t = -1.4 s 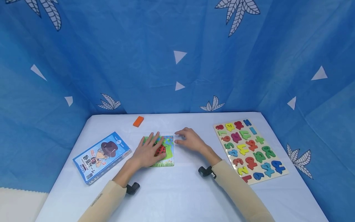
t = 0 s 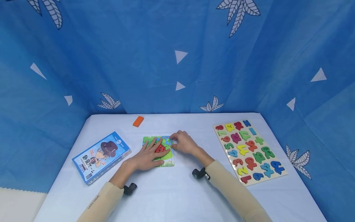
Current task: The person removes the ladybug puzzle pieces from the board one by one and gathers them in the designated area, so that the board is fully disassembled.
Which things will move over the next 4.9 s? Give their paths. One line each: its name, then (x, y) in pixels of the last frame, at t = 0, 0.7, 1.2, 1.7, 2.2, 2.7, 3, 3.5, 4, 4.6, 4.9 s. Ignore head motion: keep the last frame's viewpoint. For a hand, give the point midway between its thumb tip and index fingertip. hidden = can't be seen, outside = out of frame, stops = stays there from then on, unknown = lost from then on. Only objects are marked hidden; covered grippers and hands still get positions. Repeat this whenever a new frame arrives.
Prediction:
blue and green corner puzzle piece: (168, 142) (168, 142) (167, 142) (167, 142) (167, 143) (166, 141) (166, 142) (166, 141) (183, 138) (200, 139) (203, 139)
right hand: (169, 144) (169, 144) (169, 143) (169, 140) (167, 139) (168, 140) (167, 140) (168, 139) (184, 135) (202, 137) (205, 138)

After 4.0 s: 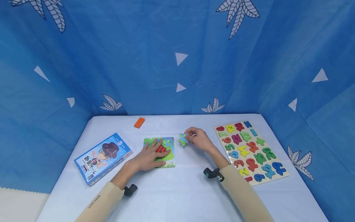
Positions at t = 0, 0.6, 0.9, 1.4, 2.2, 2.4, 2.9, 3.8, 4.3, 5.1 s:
blue and green corner puzzle piece: (184, 139) (201, 140) (204, 140) stops
right hand: (185, 136) (202, 138) (206, 139) (207, 138) (207, 138) (205, 137) (178, 145) (161, 147) (160, 145) (163, 144)

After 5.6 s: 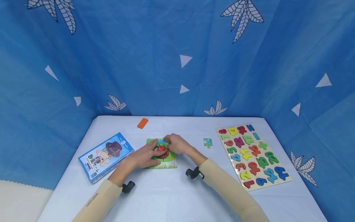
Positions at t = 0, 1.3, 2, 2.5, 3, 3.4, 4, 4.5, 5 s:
blue, green and red edge puzzle piece: (162, 144) (161, 143) (161, 142) (164, 142) (177, 140) (189, 139) (193, 141) stops
right hand: (164, 144) (163, 143) (163, 143) (168, 140) (181, 138) (190, 136) (196, 140) stops

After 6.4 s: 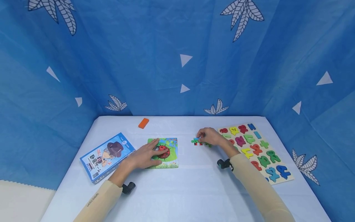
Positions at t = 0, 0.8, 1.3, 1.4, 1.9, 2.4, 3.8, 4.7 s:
left hand: (163, 158) (159, 148) (156, 147) stops
right hand: (198, 141) (198, 141) (190, 139) (185, 141) (163, 148) (157, 149) (156, 149) (155, 142)

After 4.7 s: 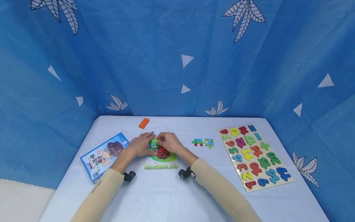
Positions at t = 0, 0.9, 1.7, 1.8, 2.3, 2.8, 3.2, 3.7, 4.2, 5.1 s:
green corner puzzle piece with ladybug face: (154, 145) (159, 143) (183, 140) (185, 140) (187, 142) (188, 142) (188, 142) (189, 143) (189, 143) (191, 140)
right hand: (155, 142) (162, 139) (184, 138) (186, 138) (188, 140) (188, 140) (188, 140) (189, 140) (188, 140) (182, 143)

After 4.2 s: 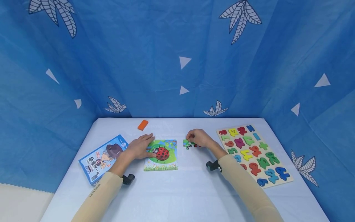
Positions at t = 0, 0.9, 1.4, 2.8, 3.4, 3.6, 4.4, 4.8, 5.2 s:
right hand: (187, 141) (181, 144) (172, 155) (172, 155) (172, 155) (172, 155) (172, 152) (172, 152) (174, 150)

